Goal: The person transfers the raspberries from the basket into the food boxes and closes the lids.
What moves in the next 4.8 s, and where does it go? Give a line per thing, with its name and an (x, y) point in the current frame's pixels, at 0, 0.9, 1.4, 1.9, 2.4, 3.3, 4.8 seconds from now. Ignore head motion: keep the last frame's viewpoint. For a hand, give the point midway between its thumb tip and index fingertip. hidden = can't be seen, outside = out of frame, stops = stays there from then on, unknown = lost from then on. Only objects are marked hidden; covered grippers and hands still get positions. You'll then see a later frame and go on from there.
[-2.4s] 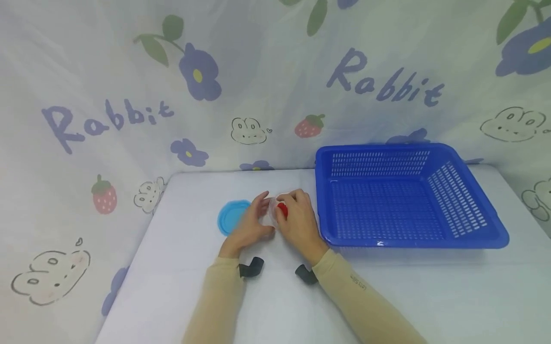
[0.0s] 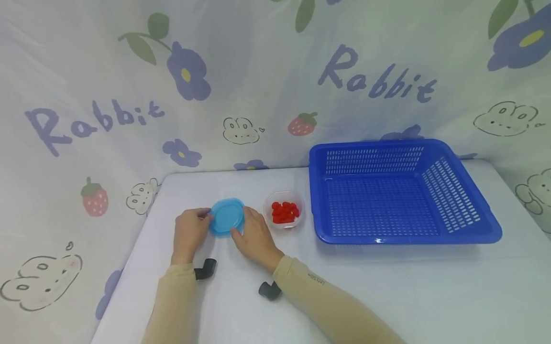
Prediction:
light blue plastic lid: (226, 217) (233, 208) (252, 205) (270, 205) (278, 205) stops
left hand: (199, 213) (205, 205) (224, 203) (243, 201) (252, 200) (259, 196) (263, 201)
right hand: (227, 219) (233, 214) (252, 208) (269, 208) (275, 210) (278, 206) (275, 201)

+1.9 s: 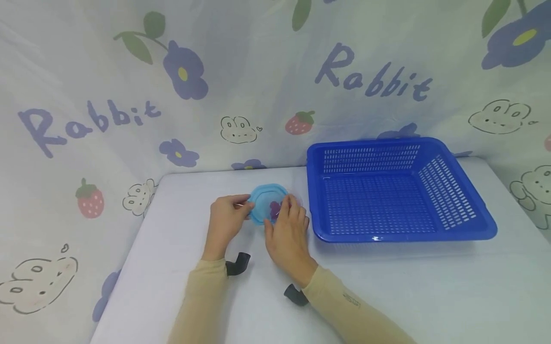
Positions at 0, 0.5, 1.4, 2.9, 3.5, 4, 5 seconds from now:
light blue plastic lid: (268, 204) (276, 205) stops
left hand: (241, 201) (250, 200) (257, 195) stops

